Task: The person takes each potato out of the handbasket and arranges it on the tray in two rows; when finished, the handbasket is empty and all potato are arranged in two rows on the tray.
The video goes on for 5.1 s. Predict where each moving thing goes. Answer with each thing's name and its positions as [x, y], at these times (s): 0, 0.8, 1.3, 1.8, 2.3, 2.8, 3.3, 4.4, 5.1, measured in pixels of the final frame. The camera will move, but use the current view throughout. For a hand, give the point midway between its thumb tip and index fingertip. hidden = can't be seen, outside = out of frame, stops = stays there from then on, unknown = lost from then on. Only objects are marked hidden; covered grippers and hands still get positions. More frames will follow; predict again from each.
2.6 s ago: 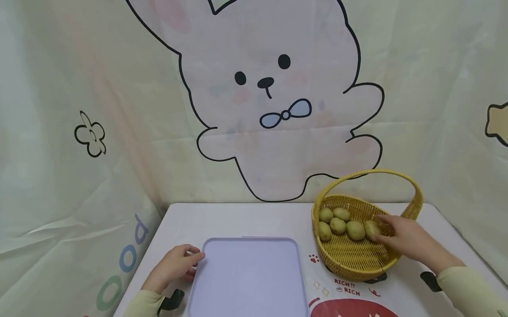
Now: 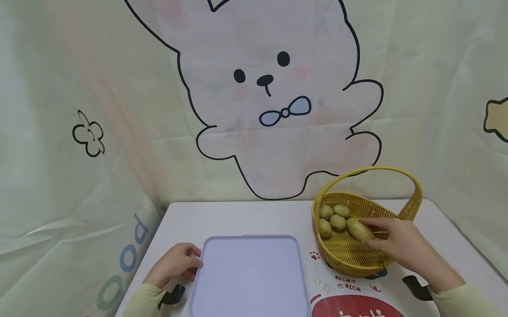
small yellow potato: [361, 232] [274, 246] [231, 255] [227, 257] stops
right hand: [366, 234] [275, 249] [232, 257] [227, 260] [227, 255] [268, 253] [339, 243] [361, 226] [360, 227]

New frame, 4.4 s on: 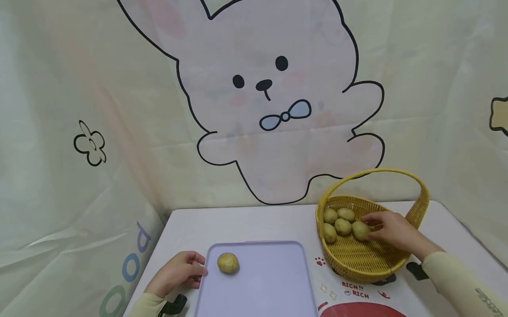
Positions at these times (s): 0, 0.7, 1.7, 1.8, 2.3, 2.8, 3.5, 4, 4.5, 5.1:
small yellow potato: [360, 231] [361, 230] [350, 241] [344, 244] [300, 251] [263, 254] [254, 259] stops
right hand: [368, 229] [367, 230] [354, 243] [349, 246] [303, 253] [266, 256] [256, 262] stops

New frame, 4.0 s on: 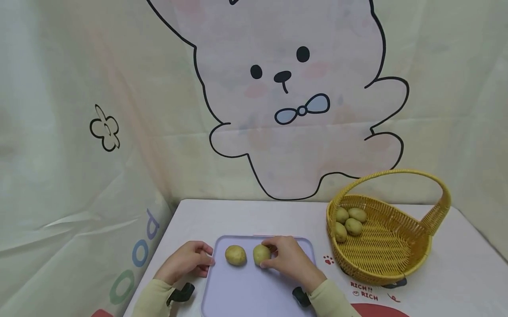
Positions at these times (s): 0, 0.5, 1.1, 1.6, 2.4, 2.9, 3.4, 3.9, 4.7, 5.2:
right hand: [264, 259] [263, 258] [264, 256] [269, 253] [353, 233] [368, 213] [367, 216] [366, 217] stops

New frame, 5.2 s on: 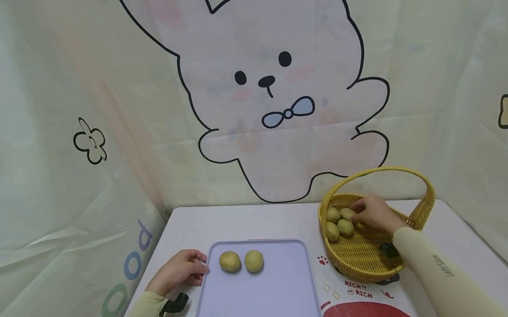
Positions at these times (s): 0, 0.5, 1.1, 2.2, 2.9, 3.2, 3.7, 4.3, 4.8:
small yellow potato: [348, 215] [352, 221] [311, 245] [282, 260] stops
right hand: [355, 215] [359, 223] [317, 248] [286, 263] [286, 263] [286, 262] [289, 260] [345, 241] [350, 217]

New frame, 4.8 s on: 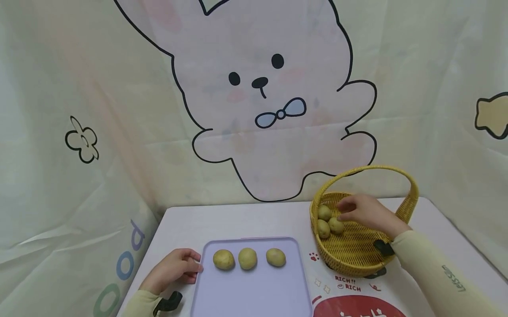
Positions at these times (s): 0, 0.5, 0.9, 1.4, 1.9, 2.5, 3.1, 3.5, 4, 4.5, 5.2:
small yellow potato: [325, 213] [325, 213] [323, 212] [324, 212] [324, 211] [336, 220] [296, 254] [238, 276] [217, 292] stops
right hand: [341, 214] [334, 212] [330, 213] [329, 213] [328, 212] [338, 222] [295, 256] [238, 280] [215, 295] [216, 297] [262, 274]

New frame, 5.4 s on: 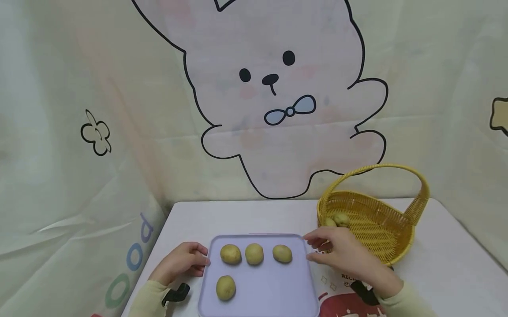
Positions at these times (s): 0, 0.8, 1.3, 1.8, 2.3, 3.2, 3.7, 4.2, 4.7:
small yellow potato: [341, 220] [341, 220] [341, 219] [341, 220] [341, 220] [342, 226] [306, 248] [268, 268] [257, 282]
right hand: [307, 251] [349, 215] [348, 218] [347, 219] [347, 221] [348, 229] [311, 251] [272, 272] [261, 288]

